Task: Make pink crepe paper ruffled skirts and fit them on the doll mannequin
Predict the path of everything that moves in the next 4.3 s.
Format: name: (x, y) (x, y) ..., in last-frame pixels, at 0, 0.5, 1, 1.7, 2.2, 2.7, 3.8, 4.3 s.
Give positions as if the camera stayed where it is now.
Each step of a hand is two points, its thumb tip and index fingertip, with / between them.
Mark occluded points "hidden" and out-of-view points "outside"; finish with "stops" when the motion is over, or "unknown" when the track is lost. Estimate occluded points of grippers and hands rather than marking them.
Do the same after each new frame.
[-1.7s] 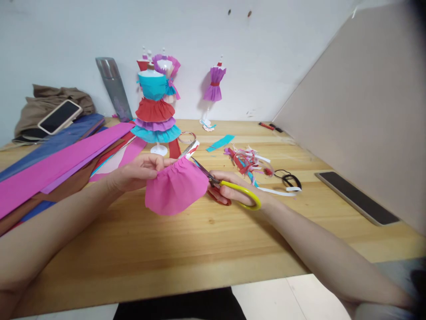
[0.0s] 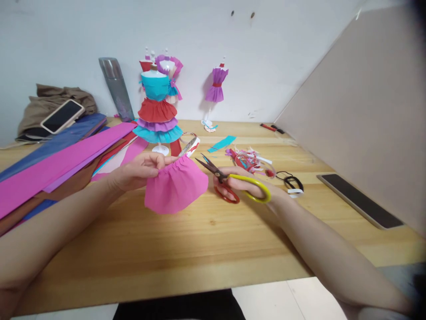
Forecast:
pink crepe paper ruffle: (176, 186) (181, 196) (182, 200) stops
scissors with yellow and red handles: (229, 180) (227, 191) (225, 192) (222, 193) stops
thin white tape roll: (190, 148) (196, 157) (198, 161) stops
left hand: (163, 174)/(160, 175) (168, 181)/(164, 184) (173, 187)/(169, 188) (175, 188)/(169, 191) (174, 189)/(169, 191) (175, 190)/(168, 192) (172, 187)/(166, 189) (172, 187)/(166, 189)
right hand: (223, 183)/(219, 187) (232, 189)/(216, 204) unknown

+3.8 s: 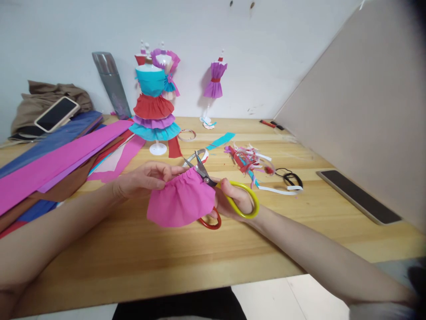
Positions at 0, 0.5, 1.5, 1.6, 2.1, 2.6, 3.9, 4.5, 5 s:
pink crepe paper ruffle: (181, 199) (181, 199) (174, 199) (173, 200) (172, 206) (167, 217) (165, 166) (157, 159) (157, 161)
scissors with yellow and red handles: (218, 190) (217, 190) (224, 178) (228, 176) (218, 178) (220, 182) stops
thin white tape roll: (197, 159) (197, 159) (190, 158) (189, 158) (191, 163) (198, 182) (210, 181) stops
left hand: (169, 186)/(163, 187) (169, 186)/(163, 187) (167, 183)/(162, 184) (167, 183)/(162, 184) (167, 189)/(162, 189) (168, 198)/(161, 200) (159, 154)/(157, 158) (142, 131)/(153, 147) (151, 147)/(147, 151)
right hand: (220, 178)/(198, 199) (223, 179)/(211, 201) (228, 171)/(209, 179) (225, 172)/(213, 174) (220, 178)/(218, 166) (221, 178)/(206, 182) (166, 160)/(172, 161) (167, 145)/(174, 149) (162, 152)/(166, 151)

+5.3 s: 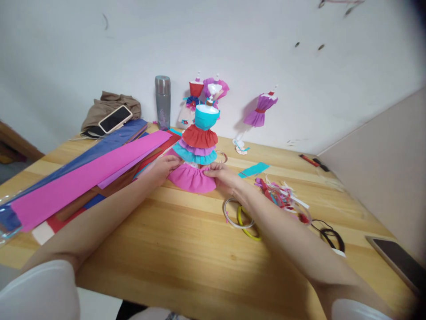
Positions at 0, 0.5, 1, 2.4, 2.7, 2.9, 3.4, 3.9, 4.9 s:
pink crepe paper ruffle: (192, 179) (206, 223) (227, 223) (244, 174) (255, 155) (259, 160) (254, 164) (253, 164) (241, 186)
mannequin in teal, red and purple tiered dress: (200, 139) (200, 137) (204, 156) (208, 167) stops
left hand: (183, 163)/(180, 164) (195, 165)/(193, 166) (209, 184)/(202, 188) (232, 182)/(233, 182) (256, 176)/(248, 167) (252, 166)/(245, 166) (235, 162)/(239, 163) (242, 164)/(244, 164) (236, 166)/(231, 165)
right hand: (201, 174)/(203, 173) (214, 216)/(214, 213) (239, 216)/(232, 215) (264, 179)/(250, 169) unknown

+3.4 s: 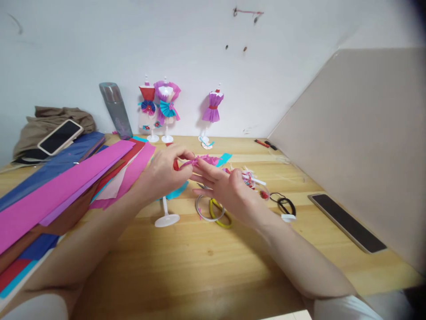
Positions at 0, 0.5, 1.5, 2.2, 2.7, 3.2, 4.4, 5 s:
pink crepe paper ruffle: (203, 162) (202, 162) (199, 185) (202, 183) (201, 171) (207, 181) (203, 209) (205, 191)
left hand: (189, 163)/(192, 163) (195, 163)/(197, 163) (190, 166)/(187, 166) (192, 167)/(188, 169) (188, 160)/(185, 162) (199, 170)/(195, 173) (210, 195)/(202, 196) (205, 182)/(197, 181)
right hand: (234, 163)/(192, 157) (229, 170)/(193, 155) (204, 180)/(203, 166) (217, 169)/(217, 171) (220, 160)/(213, 162) (219, 171)/(213, 167) (206, 195)/(209, 188) (219, 172)/(219, 174)

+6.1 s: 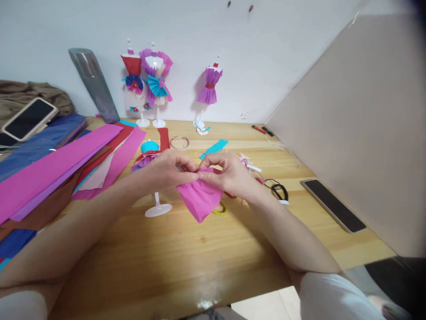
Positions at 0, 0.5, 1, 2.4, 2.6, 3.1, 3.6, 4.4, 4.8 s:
pink crepe paper ruffle: (200, 195) (196, 190) (197, 185) (194, 162) (194, 162) (192, 159) (192, 186) (201, 193) (202, 189)
left hand: (201, 177)/(195, 182) (197, 170)/(197, 169) (196, 168)/(187, 173) (190, 146)/(183, 153) (191, 148)/(185, 156) (192, 149)/(185, 155) (202, 176)/(195, 182) (202, 171)/(193, 181) (197, 180)/(194, 180)
right hand: (193, 176)/(201, 178) (198, 166)/(203, 170) unknown

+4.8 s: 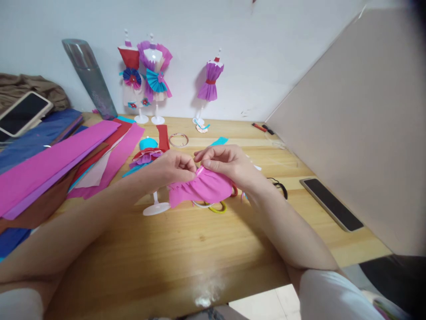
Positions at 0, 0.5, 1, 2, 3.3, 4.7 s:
pink crepe paper ruffle: (201, 188) (201, 175) (193, 156) (192, 155) (193, 151) (193, 158)
left hand: (196, 179)/(193, 179) (194, 167)/(189, 167) (183, 144)/(177, 148) (187, 149)/(179, 152) (184, 141)/(178, 145) (183, 149)/(179, 149)
right hand: (201, 164)/(205, 165) (234, 126)/(213, 139) (219, 140)/(213, 144) (208, 149)/(209, 155) (198, 158)/(196, 156) (203, 155)/(200, 151)

